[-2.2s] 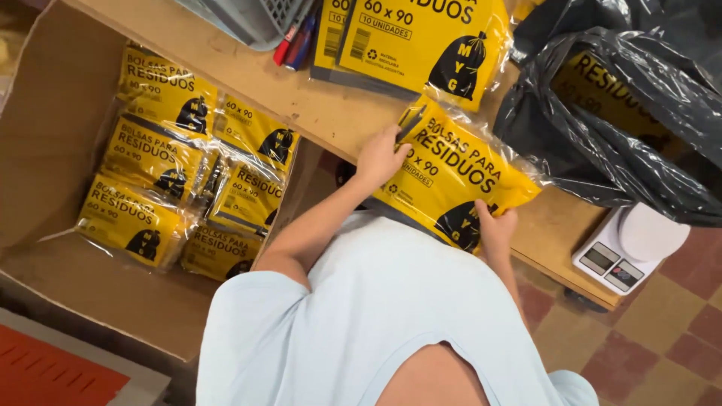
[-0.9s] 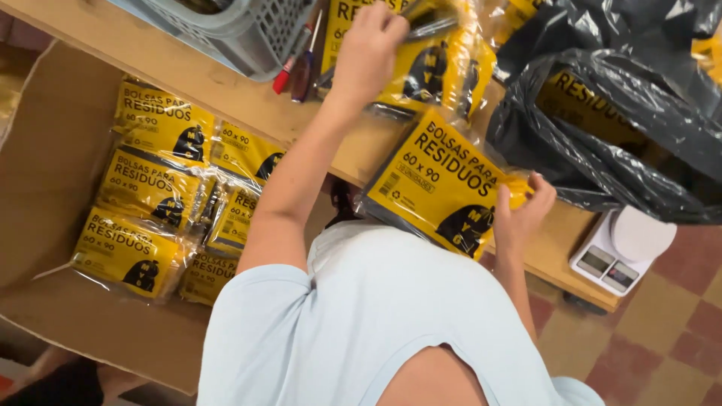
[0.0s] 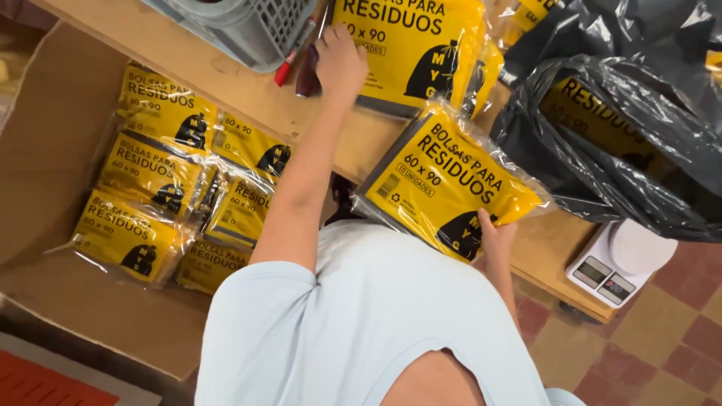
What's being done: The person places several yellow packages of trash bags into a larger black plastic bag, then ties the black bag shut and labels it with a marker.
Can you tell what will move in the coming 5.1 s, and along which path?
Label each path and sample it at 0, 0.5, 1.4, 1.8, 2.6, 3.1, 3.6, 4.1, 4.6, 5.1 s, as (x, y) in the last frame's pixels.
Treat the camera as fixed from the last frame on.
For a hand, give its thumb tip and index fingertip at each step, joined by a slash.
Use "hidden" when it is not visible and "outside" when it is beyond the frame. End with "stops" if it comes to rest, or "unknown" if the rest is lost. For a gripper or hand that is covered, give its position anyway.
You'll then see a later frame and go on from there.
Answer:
stack of yellow trash bag packages: (451, 189) (452, 183) (449, 195) (453, 193) (455, 190) (466, 184) (455, 179) (428, 134) (416, 106) (425, 103)
yellow trash bag package: (408, 47) (431, 52) (520, 95) (462, 188) hidden hidden hidden hidden hidden hidden
yellow trash bag package: hidden (420, 58) (420, 58) (420, 58) (541, 74) (466, 183) hidden hidden hidden hidden
left hand: (358, 46)/(342, 27) (373, 40)/(368, 30) (447, 111)/(448, 98) (421, 147)/(412, 142) (478, 77)/(476, 79) (420, 156)/(414, 143) (428, 158)/(392, 140) (390, 125)/(369, 108) (316, 114)/(313, 124) (272, 178)/(271, 184)
right hand: (481, 208)/(490, 202) (482, 204)/(494, 198) (522, 206)/(569, 187) (479, 215)/(502, 206) (533, 199)/(579, 186) (515, 207)/(531, 210) (501, 192)/(485, 204) (482, 137)/(466, 151) (461, 120)/(472, 129) (388, 140)/(389, 124)

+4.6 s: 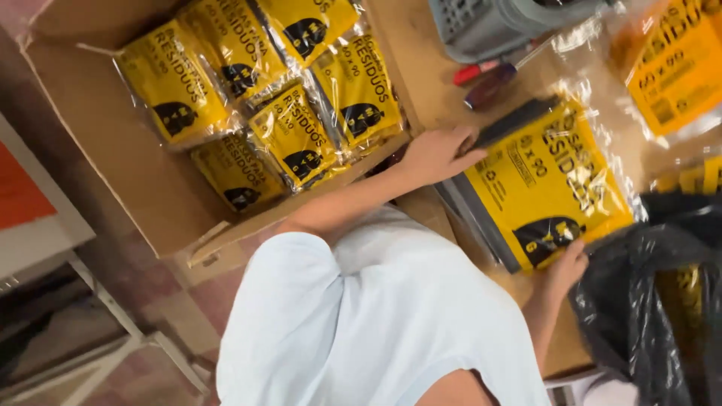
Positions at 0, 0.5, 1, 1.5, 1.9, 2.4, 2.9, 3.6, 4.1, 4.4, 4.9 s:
stack of yellow trash bag packages: (544, 186) (553, 191) (553, 191) (553, 191) (553, 191) (528, 202) (543, 207) (531, 195) (520, 181) stops
yellow trash bag package: (355, 90) (352, 91) (341, 94) (399, 190) (554, 191) (554, 210) hidden hidden hidden hidden hidden
left hand: (488, 153)/(467, 151) (349, 136)/(343, 139) (334, 106)/(348, 111) (439, 179)/(434, 168) (526, 146)/(510, 120) (549, 165)/(544, 150) (590, 176)/(574, 140) (542, 191)/(561, 152) (534, 180)/(554, 136) (498, 171)/(479, 120) (456, 208)/(431, 191)
right hand: (583, 235)/(576, 242) (529, 220)/(543, 209) (425, 194)/(423, 206) (480, 178)/(490, 152) (607, 245)/(623, 239) (577, 256)/(593, 253) (589, 261)/(596, 264) (564, 221)/(600, 218) (535, 220)/(576, 215) (564, 196)/(622, 184) (571, 154)/(577, 155)

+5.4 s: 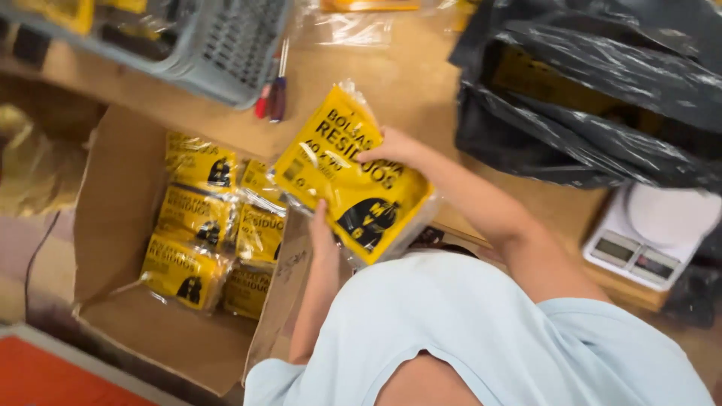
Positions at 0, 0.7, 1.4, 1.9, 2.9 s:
stack of yellow trash bag packages: (352, 175) (619, 168) (573, 158) (563, 120) (626, 87)
large black plastic bag: (587, 107) (587, 107) (596, 55) (573, 64) (565, 75)
left hand: (324, 194)/(327, 197) (562, 137)/(589, 103) (499, 77)/(520, 68) (442, 187)/(447, 179) (644, 165)/(668, 165)
right hand: (351, 166)/(366, 148) (566, 188)/(558, 193) (585, 187)/(572, 185) (585, 134)/(569, 134) (594, 163)/(586, 166)

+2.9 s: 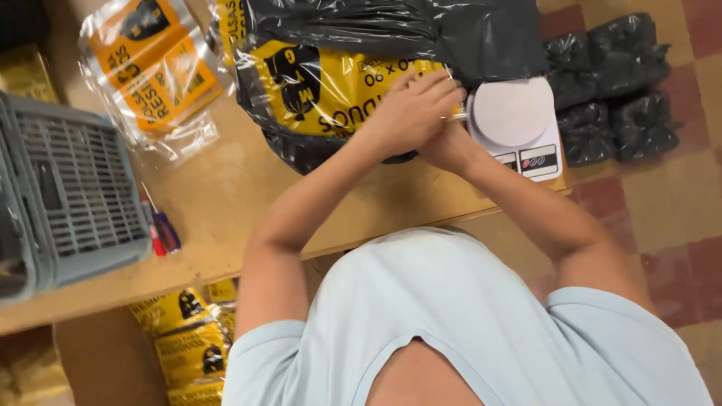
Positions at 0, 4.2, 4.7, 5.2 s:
large black plastic bag: (344, 79) hidden (268, 217) (269, 203)

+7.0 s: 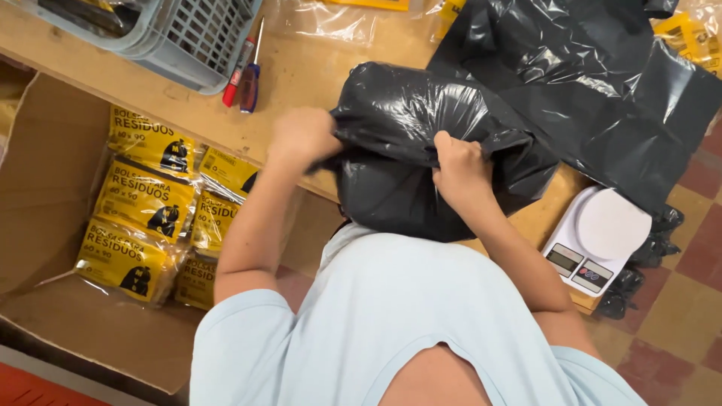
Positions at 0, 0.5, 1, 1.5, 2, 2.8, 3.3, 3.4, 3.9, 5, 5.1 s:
large black plastic bag: (429, 152) (417, 154) (426, 151) (385, 160) (413, 131) (432, 180) (440, 176) (439, 170) (433, 170) (421, 158) (423, 160)
purple-handled screwdriver: (249, 82) (249, 82) (249, 82) (248, 86) (246, 89) (483, 71) (620, 180) (559, 263) (489, 222) hidden hidden
left hand: (328, 139)/(322, 134) (428, 149)/(424, 143) (423, 136)/(423, 137) (393, 124)/(395, 124) (406, 138)/(408, 136) (431, 158)/(438, 156) (408, 167)/(426, 147) (410, 161)/(426, 141) (409, 155)/(422, 133) (390, 140)/(419, 133) (392, 143)/(420, 140)
right hand: (444, 166)/(444, 159) (445, 153)/(450, 141) (293, 120)/(279, 109) (230, 117)/(199, 110) (229, 97)/(231, 94) (496, 60)/(512, 55) (618, 187)/(670, 175) (534, 272)/(562, 251) (488, 233)/(521, 219) (510, 165)/(524, 145) (577, 162)/(575, 160)

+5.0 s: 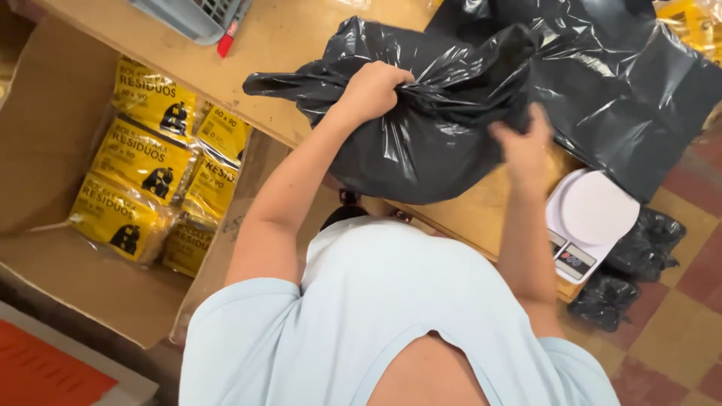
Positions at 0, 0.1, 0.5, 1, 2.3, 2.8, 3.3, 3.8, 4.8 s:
left hand: (381, 90)/(412, 86) (382, 93)/(412, 93) (395, 124)/(419, 103) (383, 108)/(388, 108) (356, 104)/(345, 113) (381, 120)/(384, 104) (383, 109)/(376, 107) (386, 96)/(368, 107) (371, 109)/(369, 102)
right hand: (503, 125)/(519, 104) (569, 115)/(566, 111) (429, 115)/(434, 101) (429, 119)/(426, 113) (428, 113)/(436, 117) (426, 122)/(433, 105) (432, 110)/(437, 112) (435, 105)/(437, 112) (436, 116)/(441, 112)

